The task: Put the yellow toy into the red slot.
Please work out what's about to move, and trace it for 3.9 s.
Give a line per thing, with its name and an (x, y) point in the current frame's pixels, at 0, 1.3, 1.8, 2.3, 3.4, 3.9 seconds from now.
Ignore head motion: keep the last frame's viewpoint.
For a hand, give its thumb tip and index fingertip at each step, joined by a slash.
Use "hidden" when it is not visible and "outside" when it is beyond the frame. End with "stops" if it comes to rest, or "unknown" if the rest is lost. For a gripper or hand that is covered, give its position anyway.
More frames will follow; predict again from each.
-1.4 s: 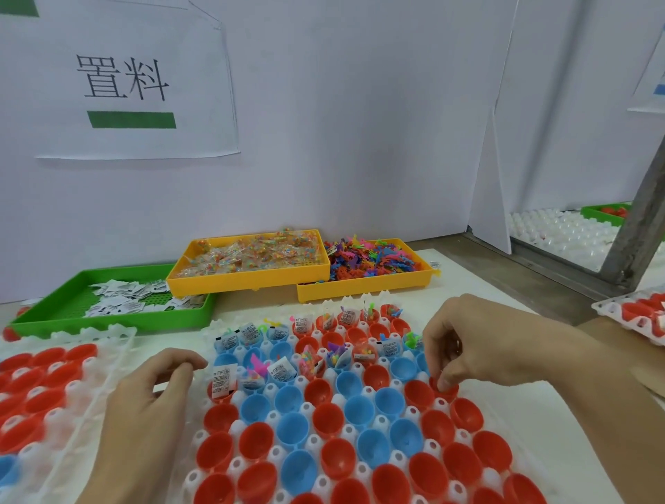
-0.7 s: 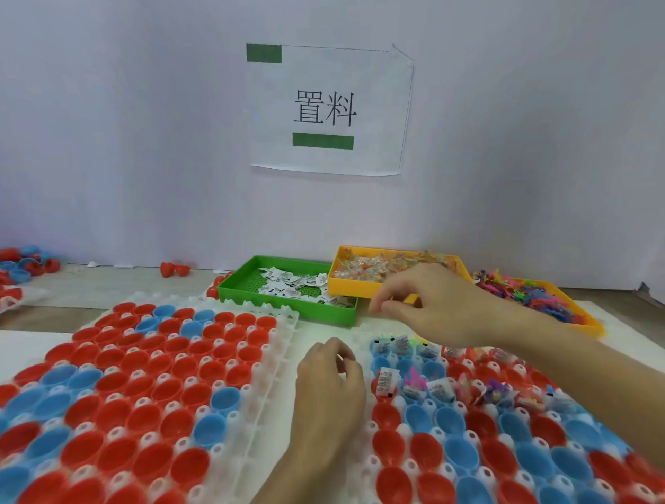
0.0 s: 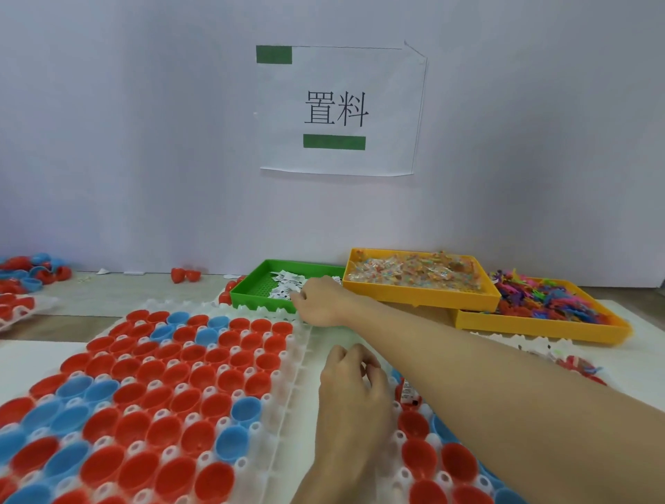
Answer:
white printed label: hidden (516, 373) (485, 397) (488, 396) outside outside
left hand: (368, 361)/(385, 370) (454, 367)/(479, 362) (534, 407)/(545, 386) (502, 404)/(532, 373) (352, 362)/(378, 356) (358, 372)/(385, 360)
right hand: (295, 289)/(315, 308) (593, 380)/(561, 384) (574, 370)/(529, 393) (523, 394)/(522, 382) outside outside

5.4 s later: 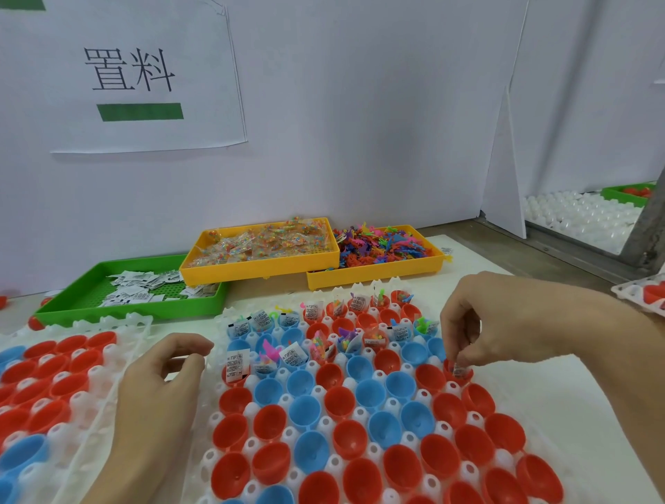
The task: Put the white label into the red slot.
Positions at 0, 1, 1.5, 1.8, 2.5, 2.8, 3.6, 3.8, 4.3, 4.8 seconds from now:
small red toy: hidden hidden hidden (370, 228) (424, 326) (428, 363) (431, 378) stops
yellow toy in clear wrapper: hidden hidden hidden hidden hidden hidden hidden hidden (244, 232) (361, 278)
left hand: (195, 362)/(216, 349) (178, 361)/(199, 352) (179, 361)/(200, 351) (180, 361)/(201, 350) (180, 361)/(206, 350) (188, 362)/(214, 354) (219, 246)/(216, 253) (250, 256)/(224, 253) (250, 230)/(234, 234) (362, 272)/(362, 271)
right hand: (448, 365)/(455, 366) (370, 241)/(368, 243) (367, 250)/(367, 252) (368, 235)/(371, 231) (426, 326)/(417, 324) (424, 356)/(422, 360) (393, 303)/(390, 306) (384, 300)/(380, 303) (375, 298)/(364, 277) (369, 274)/(354, 274)

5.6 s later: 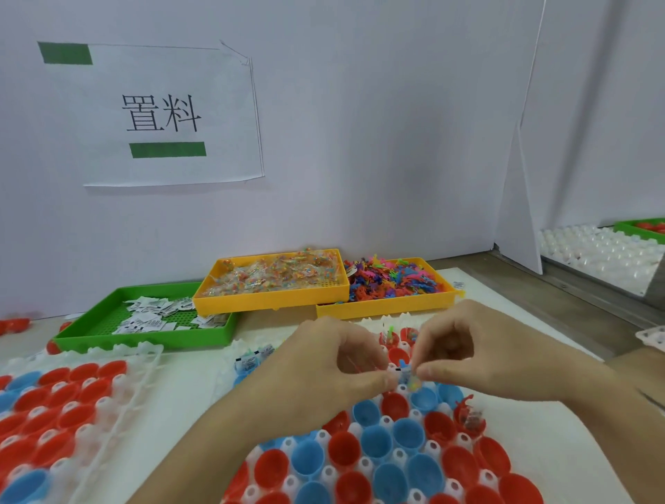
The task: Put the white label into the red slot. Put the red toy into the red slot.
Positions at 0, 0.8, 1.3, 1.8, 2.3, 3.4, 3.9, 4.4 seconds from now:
yellow toy in clear wrapper: (412, 381) (427, 407) (437, 425) stops
white printed label: hidden hidden hidden hidden (186, 302) (387, 333) (389, 327) (443, 394)
left hand: (399, 373)/(391, 373) (242, 284)/(247, 294) (182, 298)/(188, 304) (226, 320)/(200, 322) (162, 313)/(176, 317) (383, 319)/(388, 299) (390, 329)/(386, 321) (442, 424)/(442, 400)
right hand: (409, 371)/(411, 377) (420, 418)/(428, 419) (396, 397)/(403, 402) (398, 380)/(409, 390) (397, 377)/(403, 387) (388, 321)/(382, 325) (391, 332)/(390, 333) (434, 385)/(437, 388)

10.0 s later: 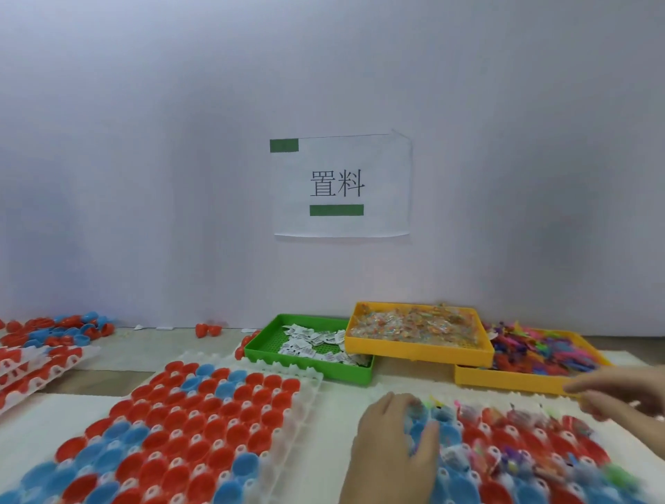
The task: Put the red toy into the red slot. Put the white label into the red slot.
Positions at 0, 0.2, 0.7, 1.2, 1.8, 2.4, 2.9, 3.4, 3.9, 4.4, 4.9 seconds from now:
orange-red toy: hidden hidden hidden hidden (531, 331) (582, 470) outside outside outside outside outside

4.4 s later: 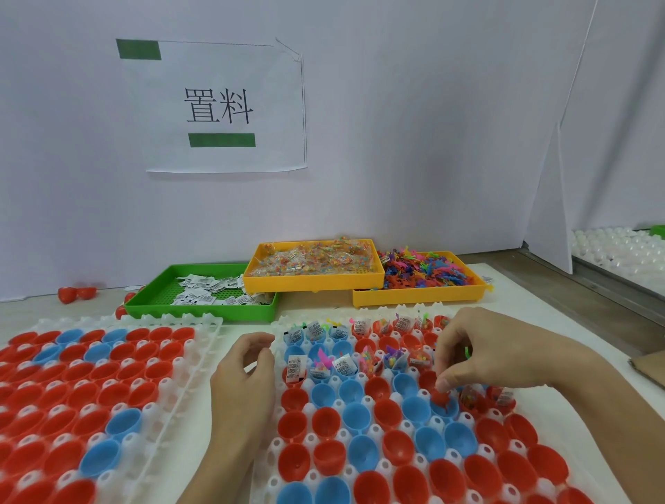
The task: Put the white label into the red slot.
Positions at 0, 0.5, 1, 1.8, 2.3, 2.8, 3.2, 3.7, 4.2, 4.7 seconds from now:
small toy in clear wrapper: hidden hidden (358, 250) (416, 334) (438, 383) (445, 406) stops
left hand: (265, 349)/(279, 337) (265, 349)/(280, 337) (262, 348)/(279, 340) (263, 349)/(278, 337) (263, 347)/(280, 338) (264, 349)/(279, 337) (259, 347)/(275, 337) (250, 355)/(263, 340) stops
right hand: (428, 384)/(438, 386) (410, 334)/(412, 344) (377, 258)/(366, 261) (418, 335)/(407, 331) (431, 380)/(421, 373) (429, 409)/(429, 401) (380, 351)/(382, 346) (236, 275)/(220, 274) (246, 291)/(239, 292) (260, 255)/(256, 254)

